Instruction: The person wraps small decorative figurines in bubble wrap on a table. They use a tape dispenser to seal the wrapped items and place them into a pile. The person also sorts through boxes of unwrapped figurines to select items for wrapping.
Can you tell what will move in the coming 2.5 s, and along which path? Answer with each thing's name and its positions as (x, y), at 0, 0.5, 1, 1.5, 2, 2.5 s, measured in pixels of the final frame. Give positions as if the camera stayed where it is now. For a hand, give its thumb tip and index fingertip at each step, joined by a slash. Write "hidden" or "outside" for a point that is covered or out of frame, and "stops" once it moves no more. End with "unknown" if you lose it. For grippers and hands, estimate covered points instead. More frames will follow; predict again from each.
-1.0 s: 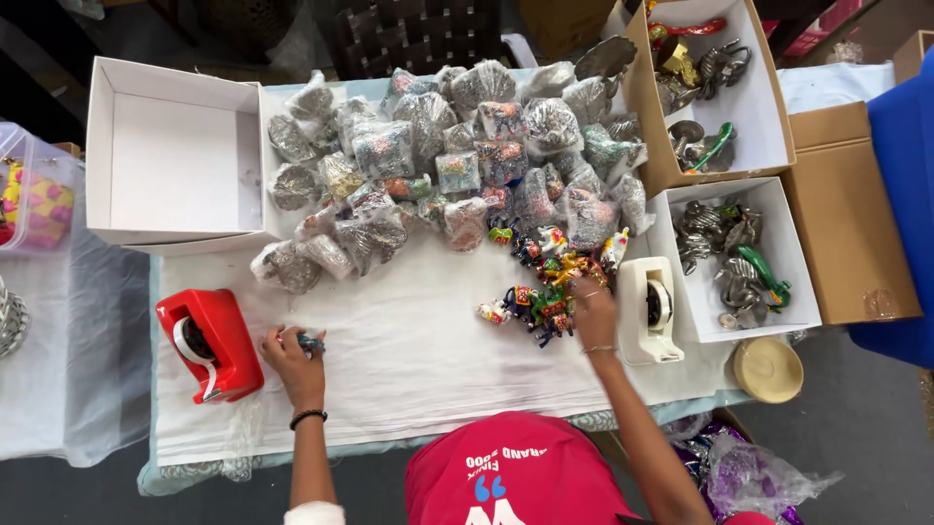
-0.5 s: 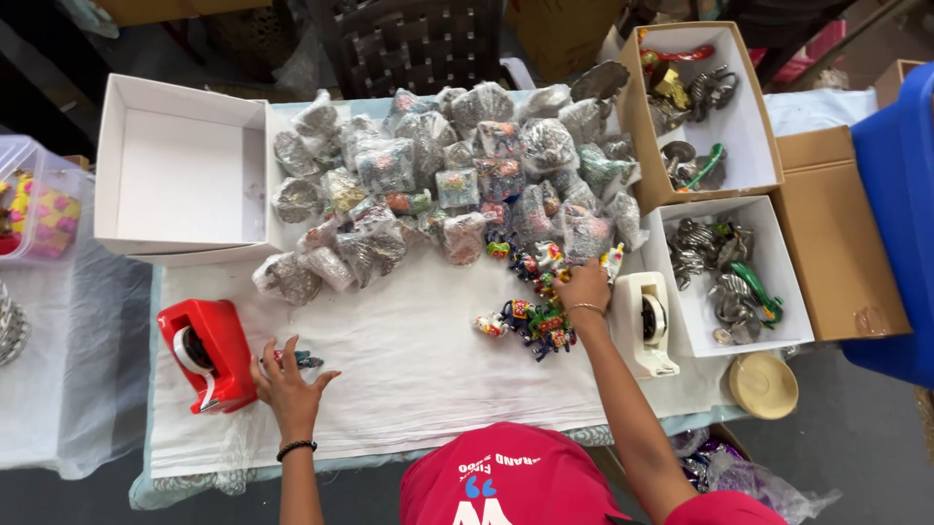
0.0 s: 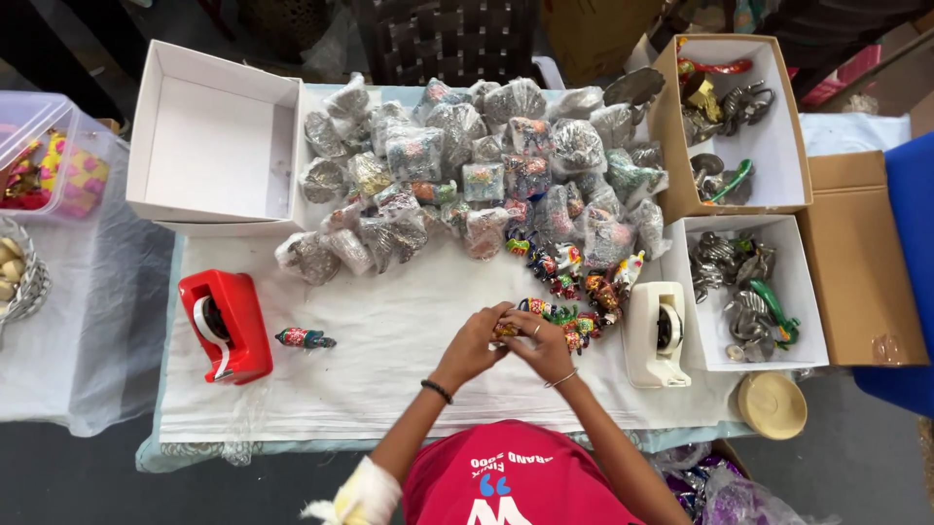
yellow and blue painted figurine: (505, 330) (348, 320) (323, 298) stops
white and yellow painted figurine: (628, 271) (621, 271) (537, 272) (470, 272) (408, 272) (352, 272)
white and red painted figurine: (566, 258) (566, 258) (566, 258) (566, 258) (548, 260) (528, 261)
left hand: (509, 347)/(502, 302) (344, 316)/(347, 314) (471, 325)/(455, 266) (366, 308)/(365, 301) (401, 268)/(394, 258) (433, 306)/(432, 303)
right hand: (507, 339)/(506, 319) (620, 266)/(642, 253) (545, 292)/(557, 276) (560, 287)/(562, 273) (571, 263)/(563, 255) (536, 275)/(531, 251)

